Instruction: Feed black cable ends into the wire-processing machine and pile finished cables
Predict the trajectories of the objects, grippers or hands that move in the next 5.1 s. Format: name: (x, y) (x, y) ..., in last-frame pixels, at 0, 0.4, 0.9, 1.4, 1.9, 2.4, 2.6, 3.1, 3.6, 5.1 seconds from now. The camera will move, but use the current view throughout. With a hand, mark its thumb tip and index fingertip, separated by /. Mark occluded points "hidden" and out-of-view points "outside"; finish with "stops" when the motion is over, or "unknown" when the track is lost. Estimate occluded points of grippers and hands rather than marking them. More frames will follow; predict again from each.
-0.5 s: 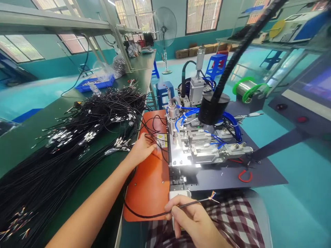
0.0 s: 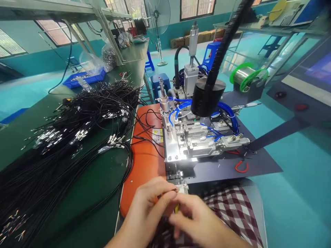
black cable with stripped colored wire ends: (173, 195) (181, 183) (180, 183) (182, 187) stops
left hand: (178, 191)/(181, 203) (181, 188)/(187, 182) (181, 189)/(185, 178) (183, 186)/(182, 189) (181, 180)/(180, 189) (181, 183)/(182, 189) (182, 183)/(183, 187) (184, 187)/(183, 189) (183, 186)/(182, 189) (185, 185)/(181, 191)
right hand: (175, 201)/(171, 198) (188, 180)/(187, 187) (184, 179)/(183, 189) (182, 188)/(185, 200) (185, 185)/(185, 190) (185, 187)/(187, 194) (187, 189)/(187, 195) (190, 189)/(189, 195) (189, 186)/(189, 193) (186, 185)/(186, 193)

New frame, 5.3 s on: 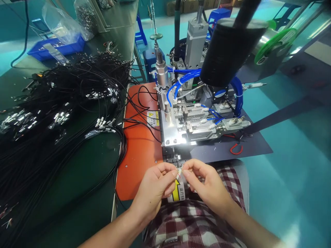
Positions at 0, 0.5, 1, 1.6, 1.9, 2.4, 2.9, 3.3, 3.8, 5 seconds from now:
black cable with stripped colored wire ends: (179, 172) (178, 171) (177, 171) (179, 169) (178, 170) (181, 167) (180, 158) (182, 161) (180, 156) (179, 156)
left hand: (181, 169)/(178, 174) (180, 169)/(178, 174) (180, 170)/(177, 176) (180, 168)/(176, 174) (180, 170)/(177, 175) (175, 169)/(179, 169) (173, 166)/(178, 161) (172, 169)/(180, 162) (174, 163)/(177, 160) (175, 162)/(177, 160)
right hand: (182, 171)/(182, 176) (181, 171)/(182, 175) (180, 170)/(180, 174) (182, 166)/(180, 169) (182, 169)/(181, 174) (184, 161)/(188, 168) (183, 154)/(186, 163) (185, 156)/(187, 162) (184, 154)/(184, 158) (185, 154)/(184, 158)

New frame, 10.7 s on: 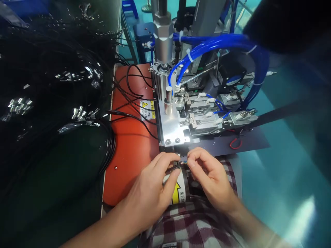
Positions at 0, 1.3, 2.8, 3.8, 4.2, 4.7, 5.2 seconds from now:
black cable with stripped colored wire ends: (182, 163) (184, 177) (183, 176) (186, 179) (186, 180) (187, 182) (187, 187)
left hand: (178, 171)/(183, 164) (190, 176)/(184, 182) (184, 173)/(181, 180) (189, 177)/(184, 181) (190, 179)/(182, 181) (191, 180)/(184, 182) (193, 185)/(187, 185)
right hand: (189, 162)/(190, 169) (186, 177)/(189, 183) (186, 175)/(186, 182) (188, 175)/(189, 187) (187, 177)/(190, 188) (188, 178)/(189, 186) (187, 181)/(191, 193)

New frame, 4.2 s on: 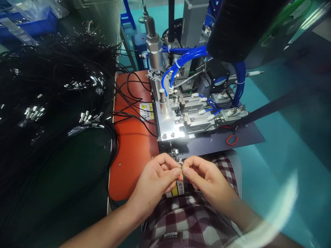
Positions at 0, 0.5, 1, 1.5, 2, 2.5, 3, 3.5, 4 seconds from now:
black cable with stripped colored wire ends: (182, 169) (182, 171) (183, 175) (181, 168) (178, 152) stops
left hand: (184, 168)/(178, 171) (185, 168)/(180, 171) (187, 172)/(182, 174) (182, 168)/(178, 166) (172, 161)/(177, 157) (171, 158)/(175, 153) stops
right hand: (182, 167)/(186, 177) (183, 168)/(185, 176) (182, 170)/(187, 181) (183, 162)/(188, 170) (180, 148)/(184, 155) stops

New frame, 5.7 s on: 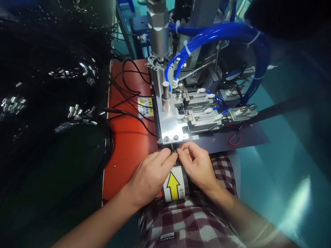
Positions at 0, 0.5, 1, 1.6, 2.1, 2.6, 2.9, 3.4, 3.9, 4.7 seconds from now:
black cable with stripped colored wire ends: (176, 153) (175, 153) (177, 153) (178, 155) (178, 154) (178, 153) (177, 153) (177, 153) (177, 153) (163, 159)
left hand: (171, 163)/(177, 158) (172, 162)/(177, 157) (171, 162)/(177, 158) (173, 163)/(178, 157) (174, 163)/(178, 157) (172, 162)/(178, 157) (170, 162)/(177, 159) (166, 165)/(174, 158) (167, 168)/(176, 156) (154, 187)/(156, 164)
right hand: (179, 150)/(180, 155) (178, 149)/(180, 153) (182, 150)/(182, 154) (179, 159)/(179, 164) (184, 156)/(183, 158) (183, 148)/(184, 155) (179, 148)/(182, 156) stops

